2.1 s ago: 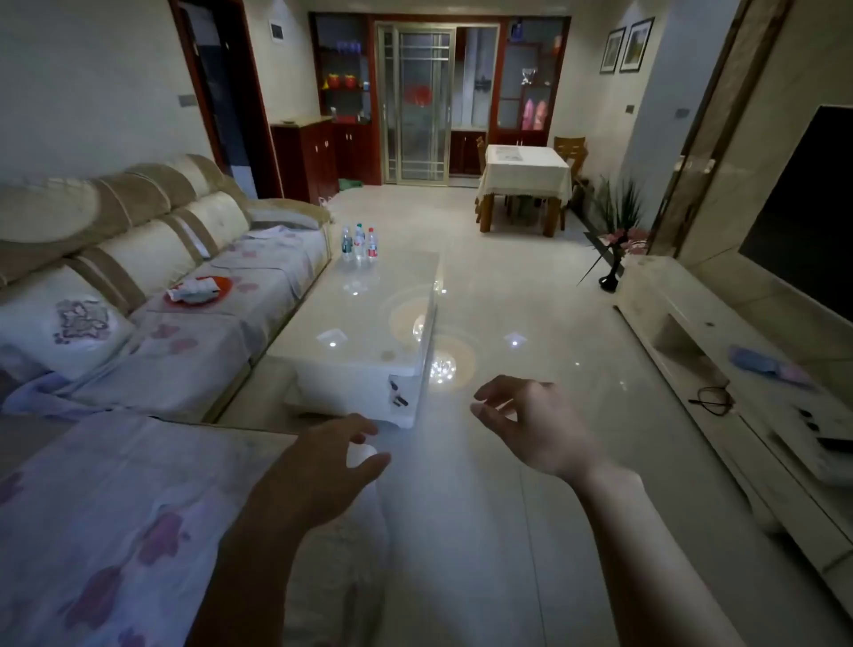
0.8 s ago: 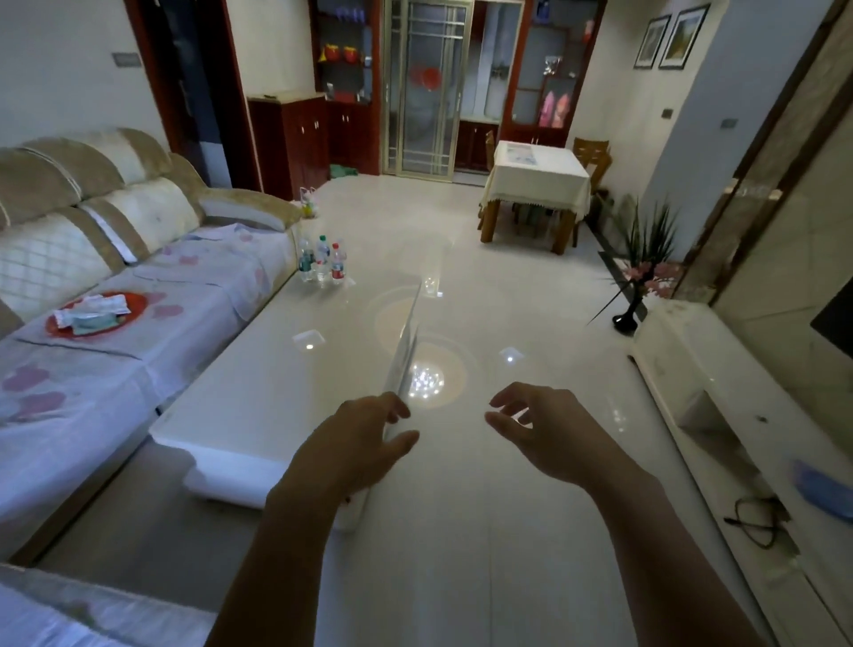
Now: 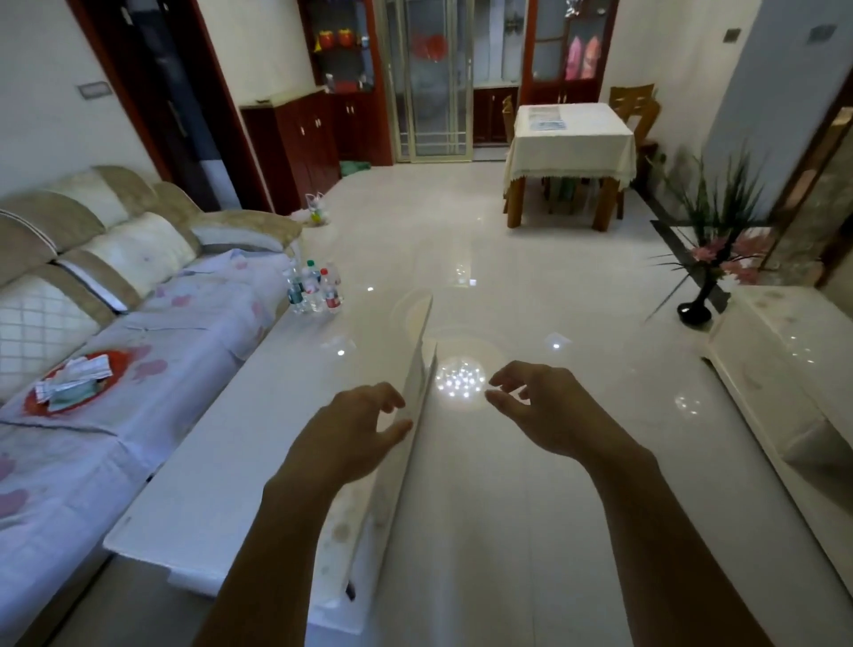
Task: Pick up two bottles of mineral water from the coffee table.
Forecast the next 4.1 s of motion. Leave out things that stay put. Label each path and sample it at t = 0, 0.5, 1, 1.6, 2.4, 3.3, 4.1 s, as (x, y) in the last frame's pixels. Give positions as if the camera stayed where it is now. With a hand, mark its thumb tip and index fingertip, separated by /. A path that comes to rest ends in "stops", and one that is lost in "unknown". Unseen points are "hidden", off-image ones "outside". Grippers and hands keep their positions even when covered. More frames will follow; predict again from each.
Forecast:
left hand: (413, 420)/(405, 400) (485, 297)/(473, 290) (511, 216)/(503, 214) (522, 176)/(513, 177) (475, 153)/(467, 156) (412, 135)/(405, 138) (345, 141)/(338, 146)
right hand: (488, 393)/(487, 383) (537, 284)/(535, 283) (544, 204)/(545, 205) (540, 170)/(537, 173) (493, 146)/(491, 148) (419, 131)/(415, 134) (348, 135)/(344, 137)

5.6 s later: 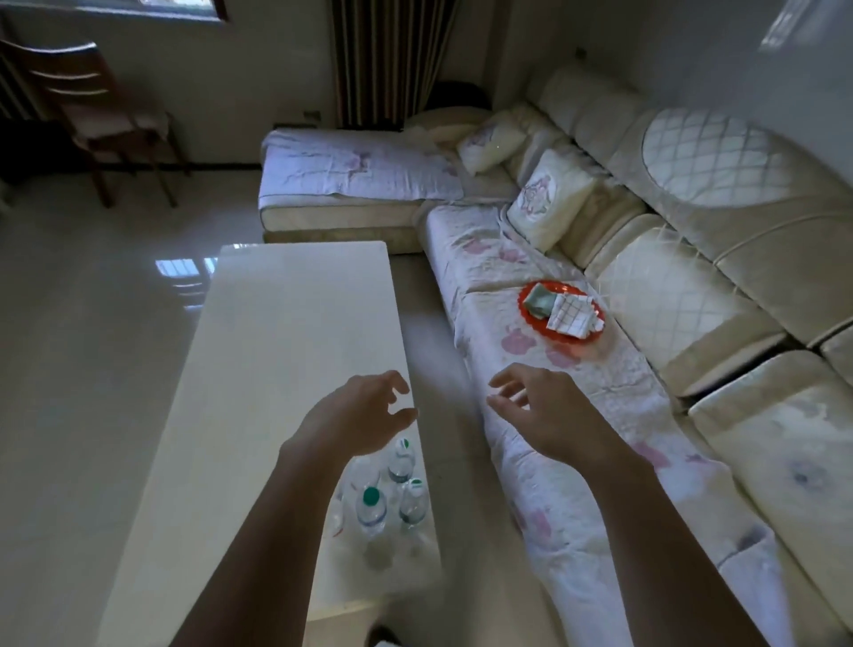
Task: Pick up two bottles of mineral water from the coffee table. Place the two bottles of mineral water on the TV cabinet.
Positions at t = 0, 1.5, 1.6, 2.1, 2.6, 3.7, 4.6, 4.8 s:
water bottle with green label and white-green cap: (413, 503) (414, 497) (415, 499) (414, 510) (401, 517) outside outside outside
water bottle with green label and white-green cap: (401, 462) (400, 460) (401, 464) (400, 463) (396, 442) outside outside outside
left hand: (416, 407)/(407, 387) (439, 491)/(404, 485) (440, 493)/(403, 487) stops
right hand: (486, 397)/(490, 386) (418, 462)/(397, 440) (417, 468)/(397, 448) (410, 473)/(391, 451) (410, 462)/(387, 422) outside outside outside

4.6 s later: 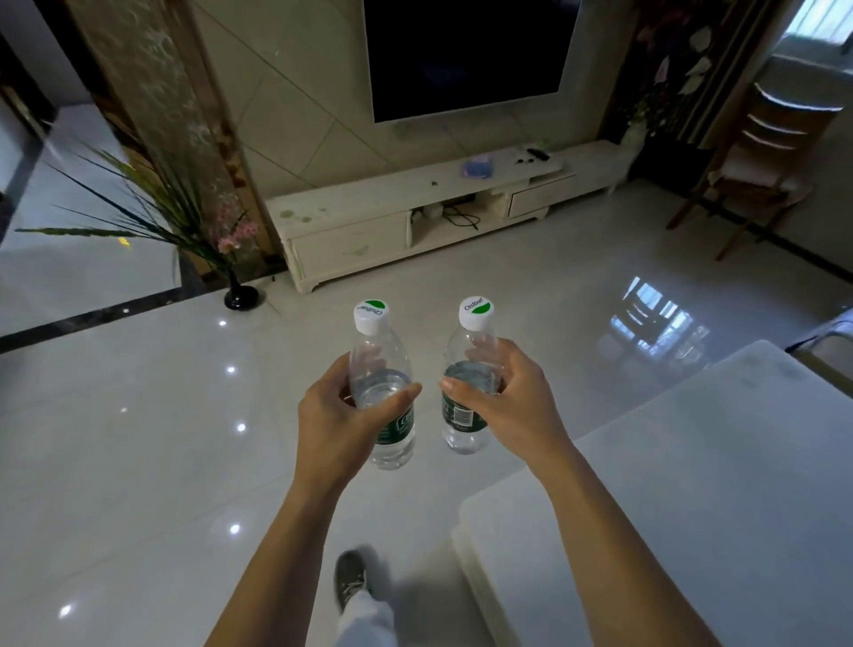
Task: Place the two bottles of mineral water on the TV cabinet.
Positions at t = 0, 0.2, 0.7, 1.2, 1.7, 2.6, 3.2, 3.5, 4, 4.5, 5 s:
water bottle with green label and white-green cap: (382, 387) (350, 298) (336, 213) (403, 144) (476, 134) (554, 106) (624, 75) (638, 83) (667, 55) (674, 57) (684, 50)
water bottle with green label and white-green cap: (471, 378) (430, 310) (412, 218) (456, 155) (525, 155) (588, 126) (652, 99) (667, 97) (694, 62) (700, 66) (704, 59)
left hand: (414, 390)/(384, 357) (377, 299)/(355, 273) (354, 215)/(341, 195) (418, 148)/(409, 133) (489, 138)/(483, 128) (565, 104)/(560, 104) (637, 74)/(626, 75) (650, 82)/(640, 82) (678, 53)/(669, 52) (686, 56)/(676, 54) (694, 51)/(684, 47)
right hand: (445, 381)/(471, 336) (402, 309)/(434, 280) (388, 209)/(422, 207) (440, 147)/(463, 147) (510, 148)/(532, 149) (575, 119)/(597, 121) (641, 91)/(658, 95) (657, 92)/(670, 95) (687, 54)/(699, 62) (693, 59)/(700, 64) (697, 57)/(703, 55)

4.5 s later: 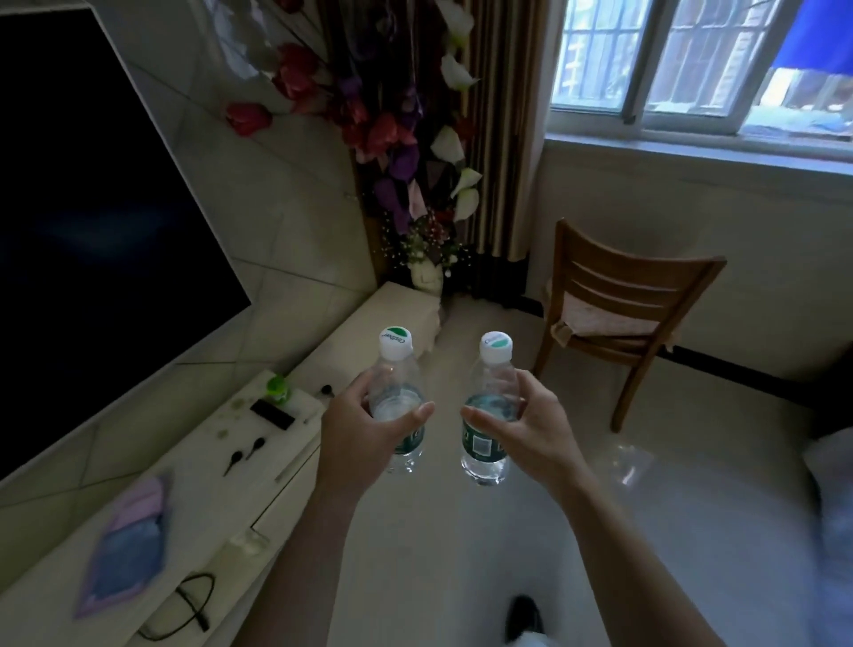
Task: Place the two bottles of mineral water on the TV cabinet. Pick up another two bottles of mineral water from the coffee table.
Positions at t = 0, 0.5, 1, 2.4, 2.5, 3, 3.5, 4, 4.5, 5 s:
water bottle with green label and white-green cap: (399, 402) (423, 304) (369, 244) (330, 263) (329, 273) (311, 308) (311, 323) (316, 328) (316, 316) (316, 316)
water bottle with green label and white-green cap: (490, 410) (485, 301) (428, 223) (360, 245) (356, 256) (335, 294) (333, 306) stops
left hand: (433, 406)/(401, 376) (450, 306)/(422, 290) (393, 239)/(363, 239) (345, 262)/(323, 266) (342, 274)/(323, 277) (322, 310)/(306, 311) (322, 326)/(308, 327) (327, 330)/(310, 331) (315, 314)/(303, 321) (307, 274)/(300, 276)
right hand: (462, 413)/(486, 378) (465, 307)/(477, 286) (415, 230)/(426, 220) (355, 251)/(361, 242) (352, 262)/(356, 254) (332, 300)/(335, 291) (332, 312)/(334, 303) (333, 318)/(333, 310) (333, 306)/(344, 303) (298, 251)/(295, 258)

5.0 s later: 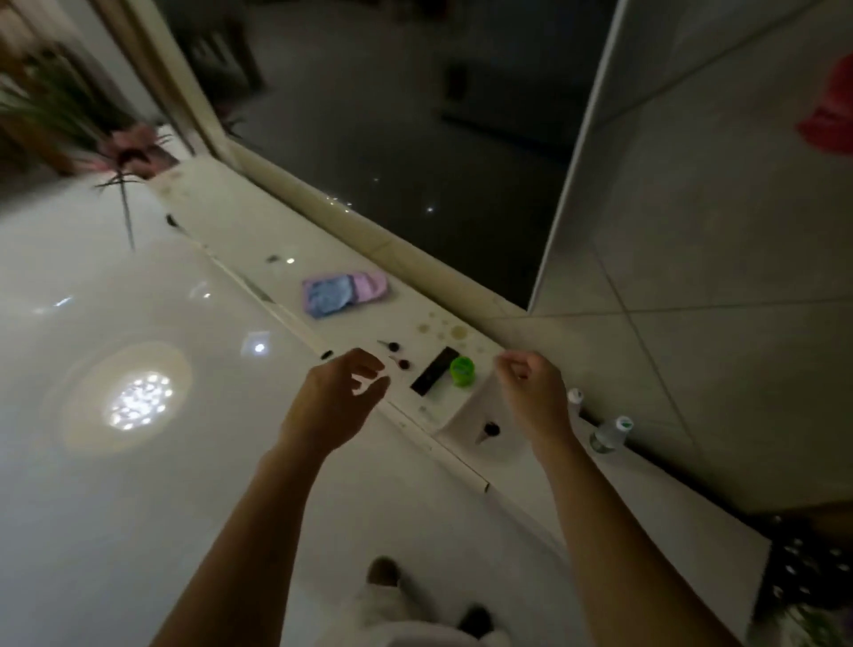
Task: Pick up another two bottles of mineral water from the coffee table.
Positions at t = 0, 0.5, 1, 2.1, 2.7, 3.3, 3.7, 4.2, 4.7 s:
left hand: (390, 384)/(385, 373) (5, 508)/outside outside outside outside outside outside outside outside
right hand: (497, 358)/(500, 356) (166, 425)/(190, 404) outside outside outside outside outside outside outside

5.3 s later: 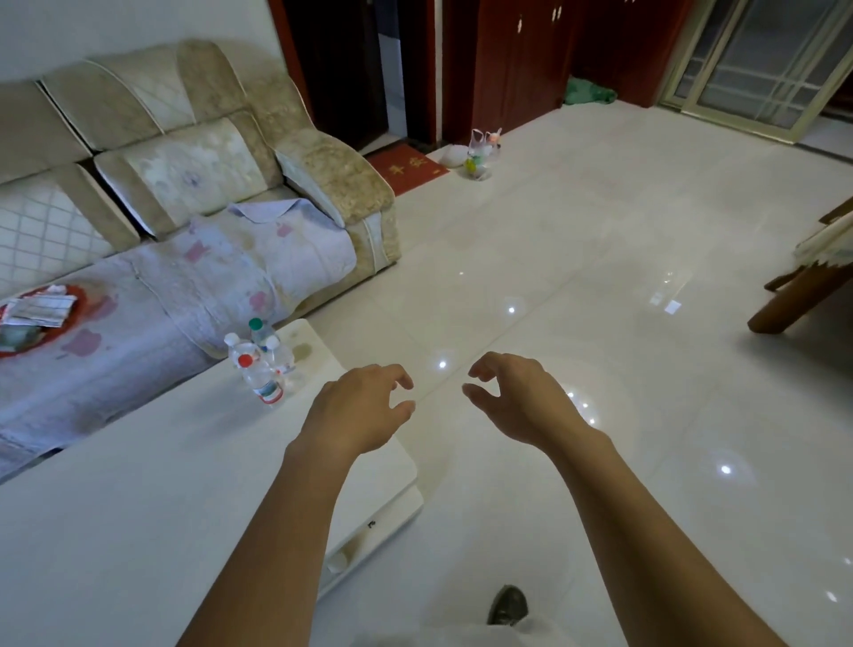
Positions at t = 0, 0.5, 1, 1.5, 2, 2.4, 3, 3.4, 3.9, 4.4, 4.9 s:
water bottle with dark green cap: (263, 336) (263, 336) (263, 336) (263, 336) (263, 336) (263, 336) (263, 336) (263, 336) (265, 335) (268, 336) (258, 319)
left hand: (415, 397)/(410, 378) (462, 317)/(454, 305) (410, 211)/(402, 209) (335, 197)/(325, 201) (311, 179)/(301, 186) (252, 212)/(241, 223) (211, 254)/(198, 265) (238, 291)/(223, 305) (278, 333)/(259, 348) (282, 332)/(264, 351) (274, 313)/(263, 337)
right hand: (467, 383)/(473, 371) (500, 306)/(500, 300) (430, 199)/(431, 196) (353, 187)/(352, 186) (316, 164)/(311, 166) (256, 182)/(250, 188) (194, 223)/(187, 229) (213, 275)/(204, 283) (269, 324)/(248, 335) (273, 331)/(254, 336) (266, 312)/(241, 316)

